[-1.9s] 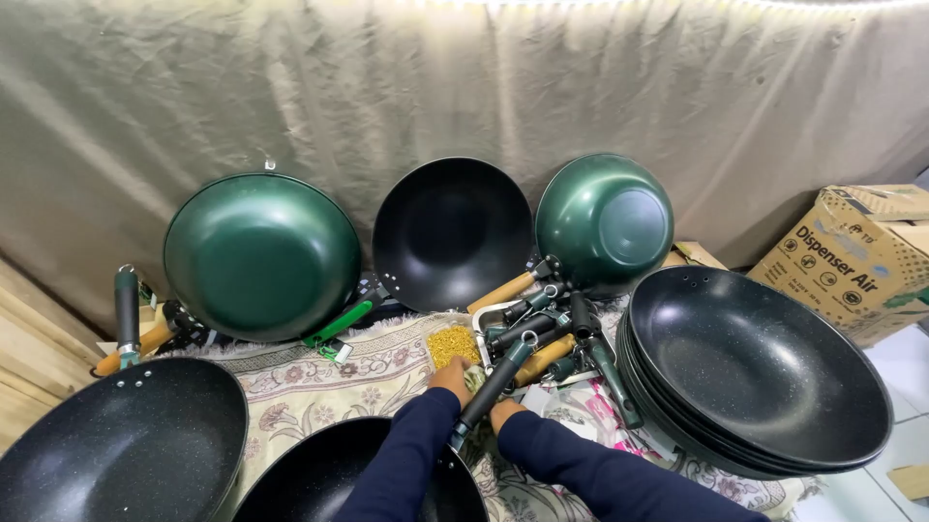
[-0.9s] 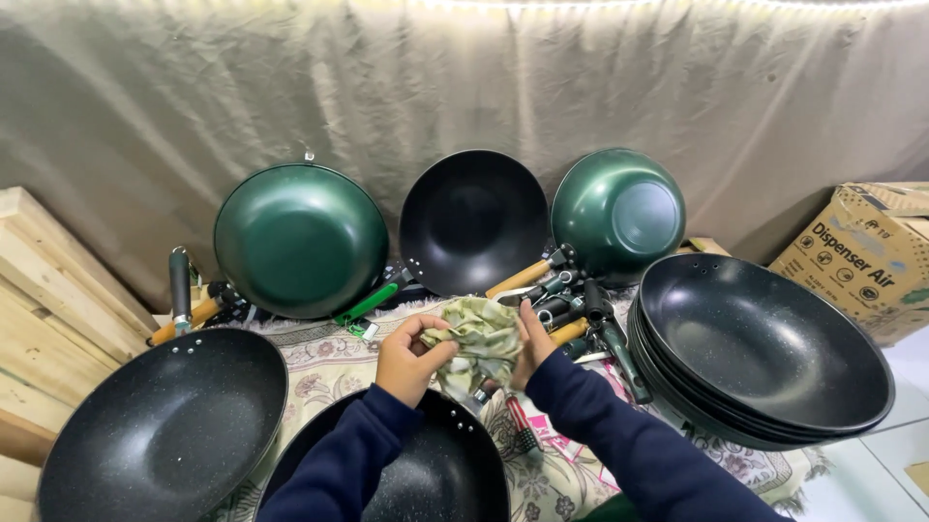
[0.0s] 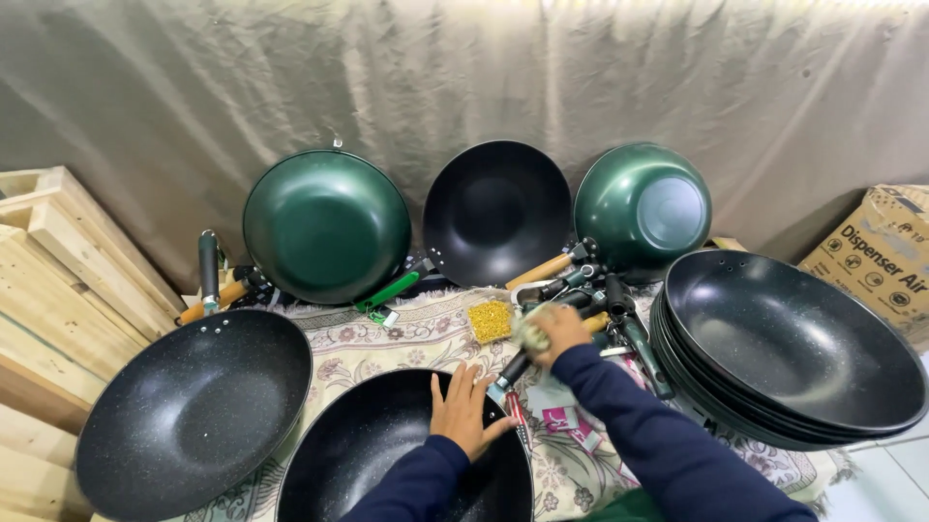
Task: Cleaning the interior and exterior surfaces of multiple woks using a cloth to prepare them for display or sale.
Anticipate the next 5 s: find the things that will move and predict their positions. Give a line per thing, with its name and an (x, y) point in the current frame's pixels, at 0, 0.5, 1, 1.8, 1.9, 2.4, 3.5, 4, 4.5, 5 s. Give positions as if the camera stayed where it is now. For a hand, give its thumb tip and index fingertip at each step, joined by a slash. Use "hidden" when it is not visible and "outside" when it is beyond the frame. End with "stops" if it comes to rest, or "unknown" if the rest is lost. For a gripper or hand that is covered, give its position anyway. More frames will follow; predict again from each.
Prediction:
pale green crumpled cloth: (534, 331) (523, 326) (526, 320) (526, 314) (496, 350) (540, 307) (524, 340) (544, 320) (539, 339) (528, 341)
black speckled wok with dark handle: (406, 467) (402, 460) (400, 459) (401, 459) (400, 459) (401, 460) (420, 451) (442, 424) (446, 425) (450, 428)
left hand: (520, 421)/(488, 377) (516, 406)/(484, 390) (512, 405)/(482, 384) (513, 404)/(482, 383) (514, 404)/(481, 373) (514, 404)/(485, 385) (498, 394)/(463, 351) (391, 386)/(384, 336) (369, 386)/(384, 337) (368, 388)/(384, 336)
right hand: (531, 354)/(528, 320) (526, 344)/(512, 329) (513, 360)/(506, 341) (531, 362)/(503, 336) (506, 391)/(481, 367) (549, 332)/(518, 319) (535, 343)/(510, 335) (548, 332)/(533, 321) (529, 354)/(507, 321) (507, 352)/(494, 335)

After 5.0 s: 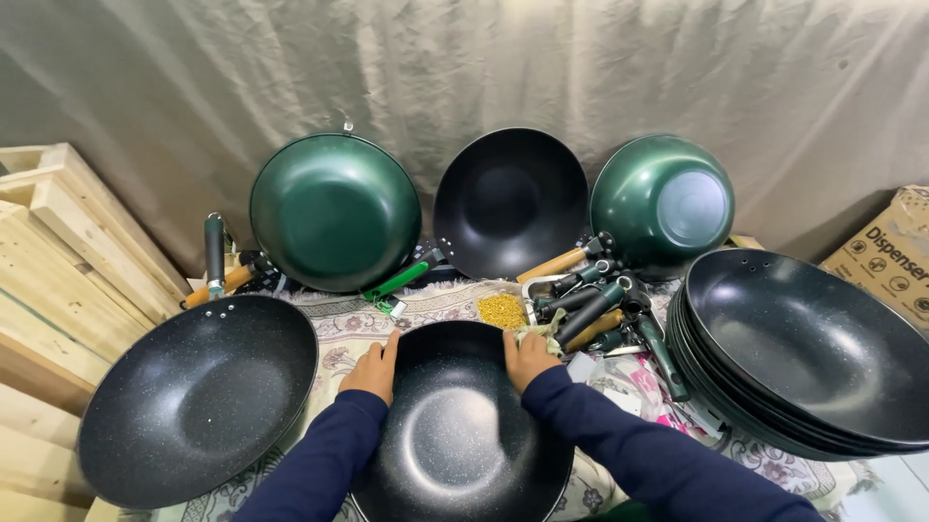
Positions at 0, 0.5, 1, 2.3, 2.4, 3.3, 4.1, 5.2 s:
pale green crumpled cloth: (541, 338) (497, 317) (466, 410) (370, 365) (392, 432) (397, 360) (449, 492) (420, 358)
left hand: (376, 383)/(394, 330) (378, 383)/(395, 330) (416, 402)/(436, 347) (403, 409)/(412, 390) (409, 452)/(417, 432) (414, 349)/(412, 350) (458, 503)/(455, 474) (420, 351)/(407, 333)
right hand: (519, 349)/(506, 331) (493, 356)/(474, 333) (492, 447)/(455, 405) (565, 348)/(555, 337) (563, 350)/(556, 337) (563, 348)/(556, 341) (563, 353)/(554, 343) (569, 356)/(553, 346)

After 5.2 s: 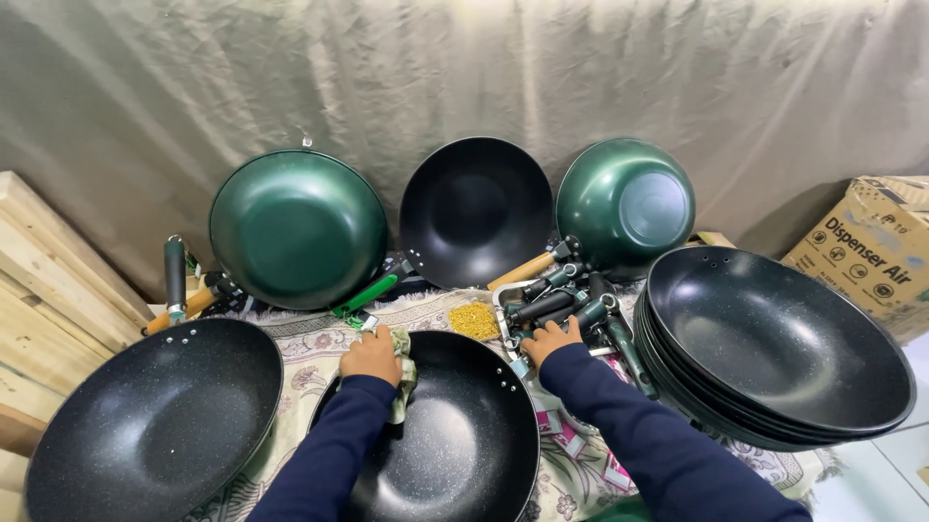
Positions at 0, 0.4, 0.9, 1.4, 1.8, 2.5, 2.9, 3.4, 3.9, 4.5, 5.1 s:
pale green crumpled cloth: (396, 368) (452, 354) (500, 390) (421, 371) (354, 416) (417, 505) (422, 488) (421, 495) (410, 503) (492, 447) (432, 358)
left hand: (396, 361)/(382, 343) (460, 362)/(457, 343) (509, 406)/(515, 376) (419, 367)/(416, 340) (355, 404)/(343, 382) (429, 520)/(413, 509) (426, 479)/(416, 447) (418, 473)/(395, 462) (363, 406)/(373, 377) (359, 405)/(356, 359) (357, 405)/(357, 355)
right hand: (542, 358)/(527, 349) (544, 360)/(526, 349) (537, 366)/(531, 355) (545, 364)/(528, 350) (547, 360)/(530, 350) (533, 376)/(530, 351) (529, 357)/(513, 348) (468, 426)/(446, 406) outside/(405, 488) (491, 420)/(491, 413) (440, 341)/(435, 336)

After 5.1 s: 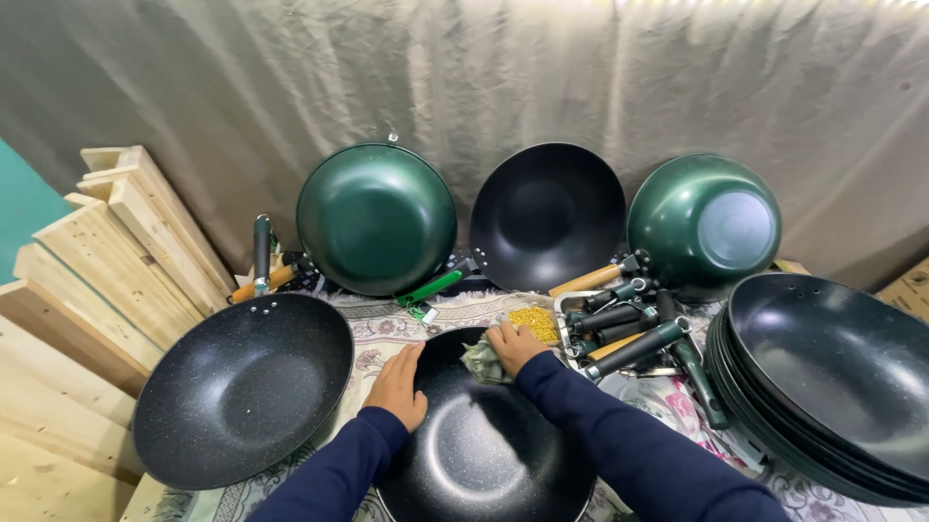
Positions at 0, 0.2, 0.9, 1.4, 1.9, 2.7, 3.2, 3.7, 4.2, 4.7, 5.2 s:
pale green crumpled cloth: (489, 357) (462, 362) (503, 503) (518, 368) (445, 366) (476, 511) (537, 384) (481, 396) (462, 464) (509, 345) (435, 368)
left hand: (417, 392)/(421, 344) (416, 392)/(422, 344) (413, 385)/(418, 341) (418, 390)/(422, 344) (423, 392)/(425, 344) (442, 382)/(422, 344) stops
right hand: (499, 340)/(494, 335) (474, 362)/(470, 340) (512, 520)/(477, 520) (514, 351)/(514, 351) (457, 383)/(440, 346) outside/(455, 514) (535, 386)/(537, 380) (496, 428)/(464, 387) (459, 466)/(438, 455) (508, 349)/(499, 328) (446, 428)/(422, 367)

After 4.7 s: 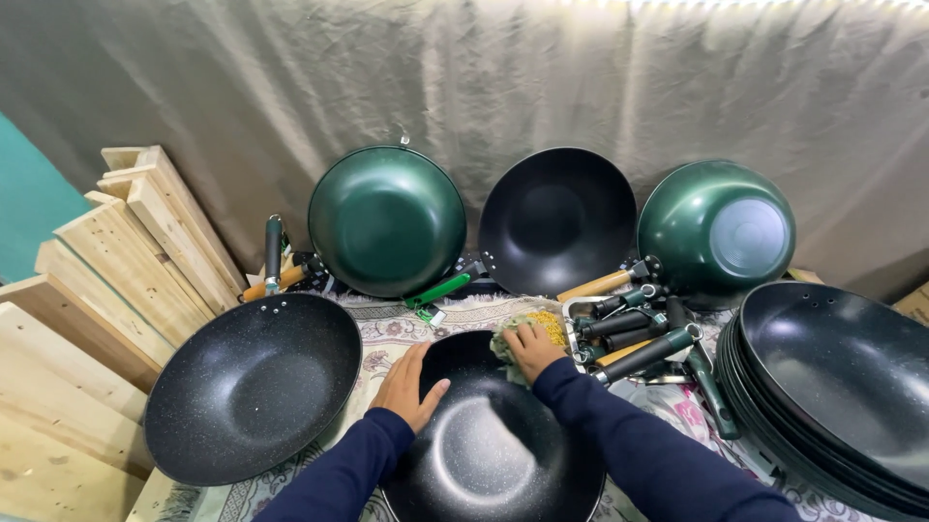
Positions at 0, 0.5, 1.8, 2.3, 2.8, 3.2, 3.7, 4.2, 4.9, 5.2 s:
pale green crumpled cloth: (514, 349) (439, 370) (522, 373) (544, 486) (463, 489) (504, 378) (477, 355) (434, 463) (563, 472) (536, 364)
right hand: (513, 353)/(504, 332) (449, 430)/(427, 369) (529, 375)/(516, 364) (516, 466)/(508, 451) (474, 504)/(442, 495) (514, 400)/(492, 374) (490, 410)/(470, 355) (450, 502)/(428, 425) (578, 465)/(566, 459) (548, 369)/(531, 353)

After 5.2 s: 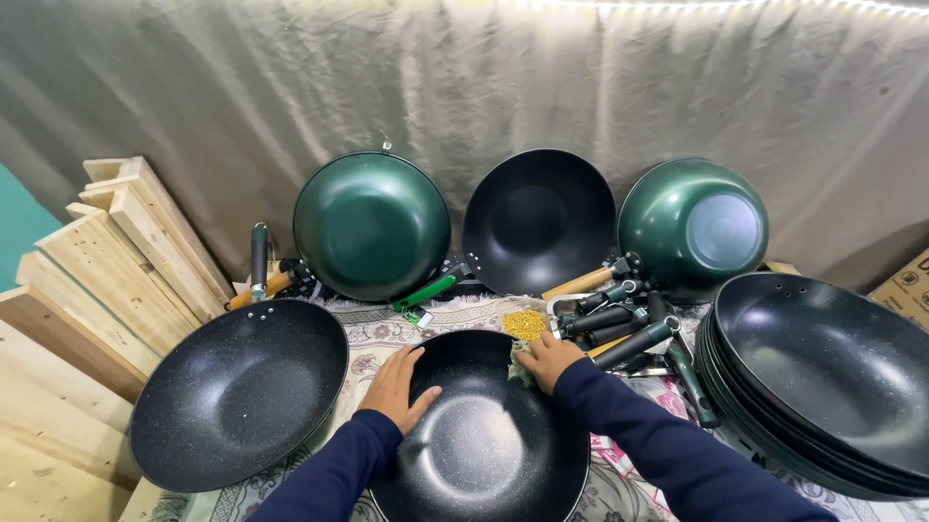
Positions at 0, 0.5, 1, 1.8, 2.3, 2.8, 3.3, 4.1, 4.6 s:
pale green crumpled cloth: (523, 362) (520, 476) (516, 405) (418, 469) (525, 511) (538, 383) (585, 375) (568, 382) (607, 346)
right hand: (535, 367)/(517, 352) (517, 468)/(506, 448) (500, 417)/(492, 404) (432, 506)/(399, 461) (540, 521)/(507, 521) (549, 389)/(531, 365) (611, 329)/(609, 332) (609, 355)/(591, 346) (638, 318)/(621, 299)

